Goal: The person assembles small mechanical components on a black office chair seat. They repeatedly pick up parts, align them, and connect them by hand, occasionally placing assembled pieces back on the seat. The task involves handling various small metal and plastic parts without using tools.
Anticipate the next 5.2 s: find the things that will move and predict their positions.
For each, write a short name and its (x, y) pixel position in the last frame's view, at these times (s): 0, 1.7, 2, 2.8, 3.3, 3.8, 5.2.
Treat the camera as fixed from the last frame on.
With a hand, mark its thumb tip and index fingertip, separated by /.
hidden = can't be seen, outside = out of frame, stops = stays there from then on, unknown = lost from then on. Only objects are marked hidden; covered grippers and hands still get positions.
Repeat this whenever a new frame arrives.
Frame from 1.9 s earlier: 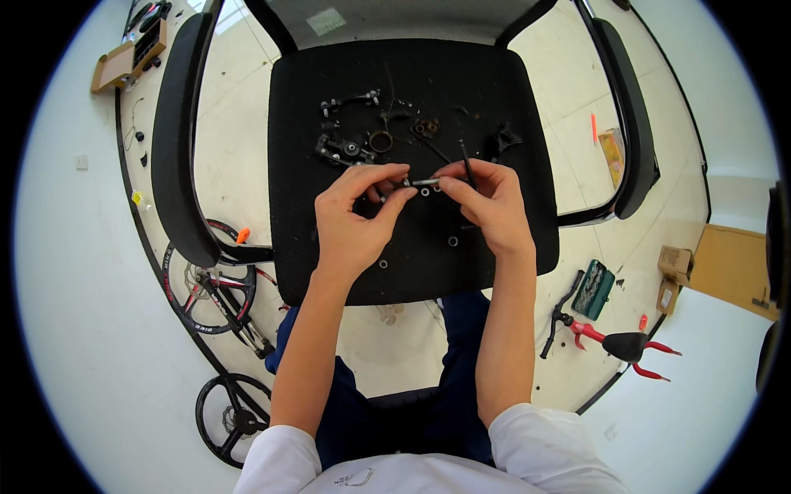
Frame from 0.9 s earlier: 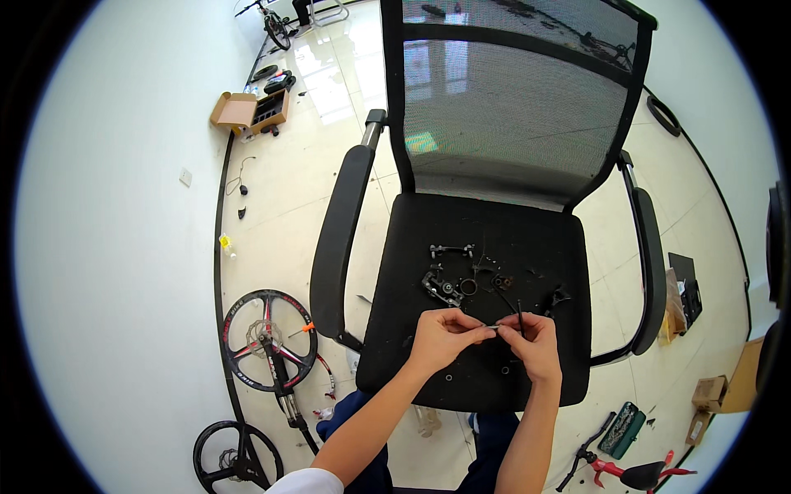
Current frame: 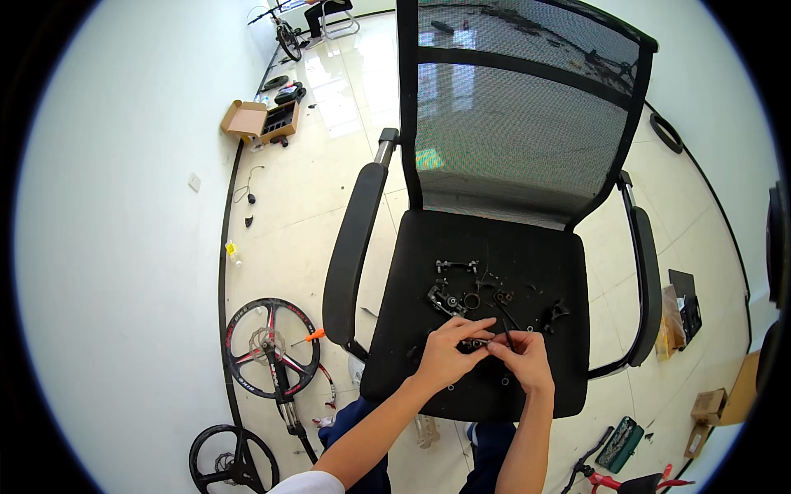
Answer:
black L-shaped hex key: (509, 338) (511, 338) (510, 339) (512, 339) (508, 337) (500, 343) (487, 342)
left hand: (491, 347)/(493, 326) (430, 315)/(432, 311) (418, 325)/(426, 323) (439, 343)/(435, 338) (459, 334)/(461, 326) (464, 350)/(464, 337) (462, 344)/(464, 342)
right hand: (490, 344)/(489, 344) (503, 345)/(507, 339) (499, 342)/(504, 340) (498, 339)/(501, 337) (491, 338)/(490, 336) (488, 347)/(492, 343) (475, 348)/(480, 344)

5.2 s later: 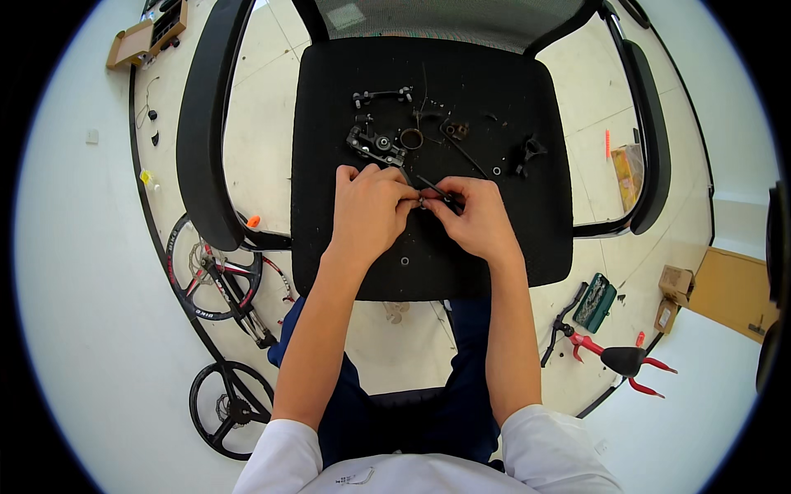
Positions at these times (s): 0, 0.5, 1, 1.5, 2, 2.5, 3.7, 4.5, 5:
long silver bolt: (420, 198) (421, 196) (422, 196) hidden hidden hidden hidden hidden (425, 164)
left hand: (409, 200)/(412, 197) (407, 202)/(409, 192) (408, 200)/(409, 192) (407, 199)/(409, 192) (405, 196)/(408, 187) (405, 199)/(409, 191) (429, 206)/(428, 191) (423, 172)/(428, 162) (417, 166)/(428, 169)
right hand: (428, 203)/(433, 198) (433, 199)/(436, 195) (432, 201)/(437, 195) (429, 200)/(439, 196) (420, 194)/(441, 205) (429, 203)/(432, 193) (440, 174)/(452, 194) (441, 165)/(438, 195) (433, 172)/(441, 174)

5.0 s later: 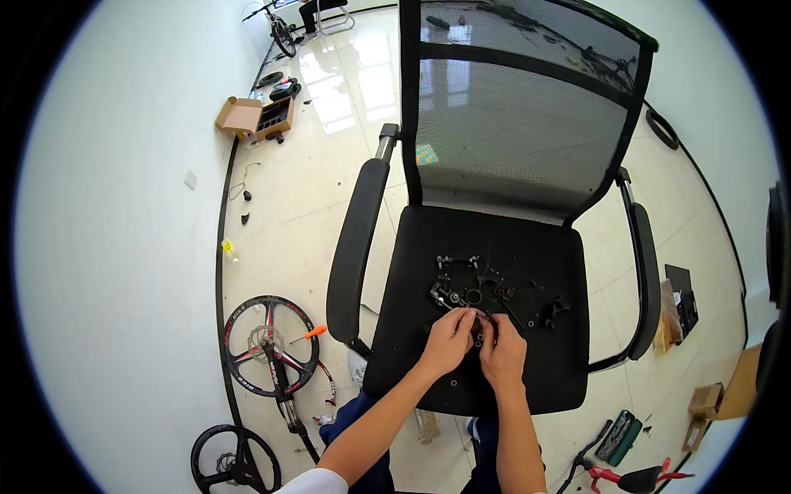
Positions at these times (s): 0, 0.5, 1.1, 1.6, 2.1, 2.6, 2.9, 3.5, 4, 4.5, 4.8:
black L-shaped hex key: hidden (506, 322) (504, 319) (502, 317) (501, 319) (500, 321) (538, 314) (543, 325) (527, 330) (487, 330) (517, 341)
long silver bolt: (480, 314) (481, 317) (480, 312) (487, 312) (486, 313) (487, 311) (482, 312) (501, 338) (498, 346) (472, 307) (483, 333)
black brake mounting bracket: (476, 329) (476, 326) (474, 321) (473, 317) (472, 318) (472, 318) (466, 314) (484, 337) (482, 340) (457, 312) (468, 327)
left hand: (474, 314)/(481, 318) (474, 314)/(479, 308) (475, 314)/(476, 303) (475, 319)/(479, 298) (477, 318)/(480, 305) (477, 318)/(477, 303) (471, 314)/(472, 308) (493, 336)/(491, 332) (494, 339)/(487, 342) (463, 303)/(461, 310) (478, 323)/(472, 327)
right hand: (485, 320)/(490, 322) (489, 315)/(486, 320) (493, 312)/(487, 318) (498, 311)/(488, 327) (496, 315)/(495, 320) (501, 310)/(488, 327) (546, 303)/(531, 310) (559, 303)/(545, 313) (543, 301)/(532, 315) (482, 337)/(499, 307) (514, 313)/(540, 291)

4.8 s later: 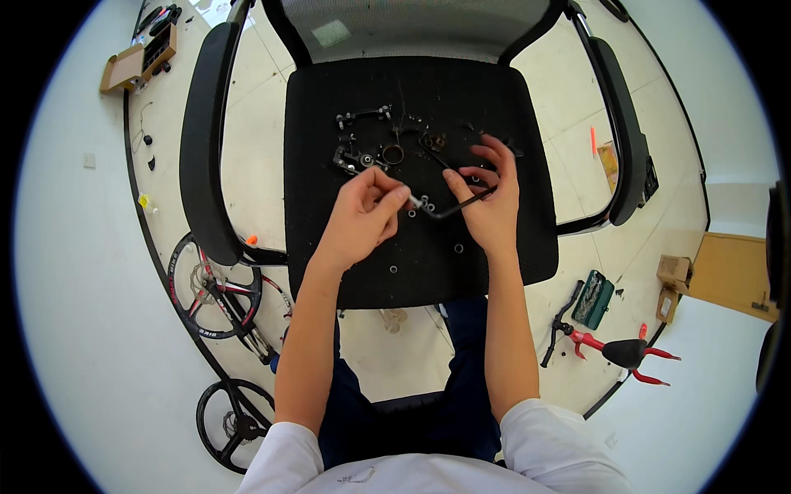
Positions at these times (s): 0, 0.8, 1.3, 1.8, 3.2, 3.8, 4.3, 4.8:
black L-shaped hex key: (462, 205) (451, 200) (457, 150) (455, 164) (438, 184) (449, 168) (460, 179) (444, 177)
long silver bolt: (414, 201) (427, 191) (415, 192) (411, 187) (362, 166) (388, 173) (400, 175) hidden
black brake mounting bracket: (393, 198) (404, 189) (397, 198) (388, 193) (348, 186) (373, 188) (382, 184) (392, 187)
left hand: (405, 189)/(398, 196) (409, 183)/(397, 183) (403, 181)/(413, 198) (391, 180)/(397, 188) (353, 157)/(358, 179) (379, 165)/(383, 180) (390, 168)/(393, 177) (406, 181)/(400, 189)
right hand: (451, 170)/(481, 139) (428, 189)/(431, 186) (431, 185)/(439, 162) (428, 189)/(467, 142) (436, 184)/(433, 173) (489, 164)/(480, 159) (442, 176)/(432, 169) (448, 180)/(439, 173)

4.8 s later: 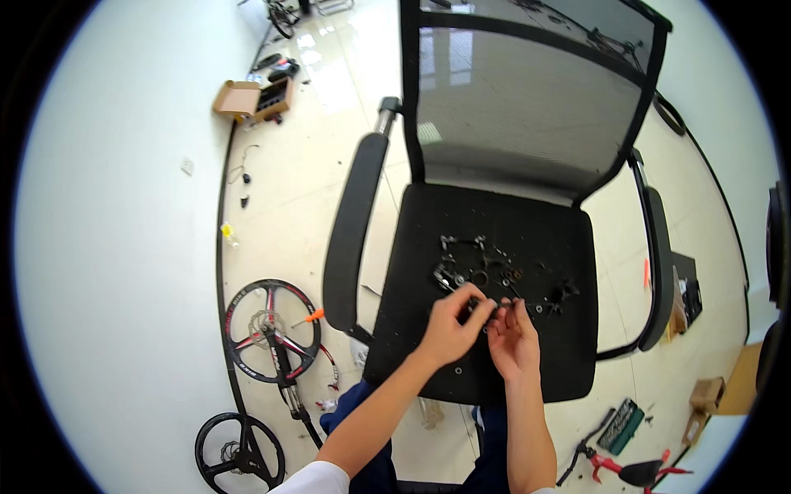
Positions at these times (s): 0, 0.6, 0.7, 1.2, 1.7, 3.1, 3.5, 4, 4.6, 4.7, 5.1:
black L-shaped hex key: (517, 303) (542, 298) (535, 303) (536, 304) (493, 304) stops
long silver bolt: hidden hidden hidden hidden hidden (488, 307) (508, 303) hidden hidden hidden hidden
black brake mounting bracket: (476, 304) (483, 307) (470, 306) (476, 324) (428, 310) (479, 321) (467, 311) (455, 315) (465, 313) stops
left hand: (489, 302)/(482, 307) (496, 300)/(491, 304) (491, 298)/(488, 298) (492, 318)/(482, 326) (439, 306)/(442, 304) (482, 313)/(486, 293) (471, 301)/(470, 287) (455, 292)/(455, 285) (459, 298)/(459, 282) stops
right hand: (520, 305)/(514, 299) (505, 297)/(504, 292) (501, 297)/(500, 293) (505, 317)/(512, 306) (499, 329)/(506, 315) (491, 310)/(486, 307) (505, 308)/(507, 296) (488, 327)/(488, 319) (475, 327)/(475, 316) stops

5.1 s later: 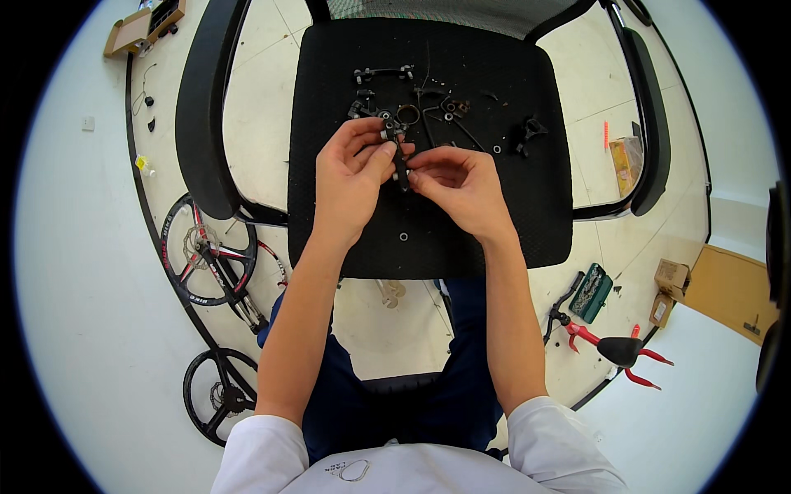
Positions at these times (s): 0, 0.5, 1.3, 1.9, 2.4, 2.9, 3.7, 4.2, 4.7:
black L-shaped hex key: (430, 138) (430, 138) (461, 137) (473, 136) (462, 141) (519, 141) (433, 241) (447, 231) (441, 224)
black brake mounting bracket: (399, 161) (390, 154) (371, 146) (399, 164) (392, 166) (381, 169) hidden hidden (400, 173)
left hand: (393, 144)/(387, 124) (393, 143)/(376, 125) (376, 145)/(378, 139) (403, 157)/(404, 140) (404, 152)/(406, 141) (386, 131)/(398, 148) (410, 150)/(400, 149) (419, 166)/(415, 153) (412, 156)/(403, 156)
right hand: (412, 176)/(410, 163) (448, 156)/(452, 152) (453, 143)/(450, 137) (457, 139)/(454, 130) (442, 142)/(439, 137) (520, 122)/(502, 137) (425, 152)/(436, 182) (434, 159)/(449, 183) (420, 156)/(432, 185)

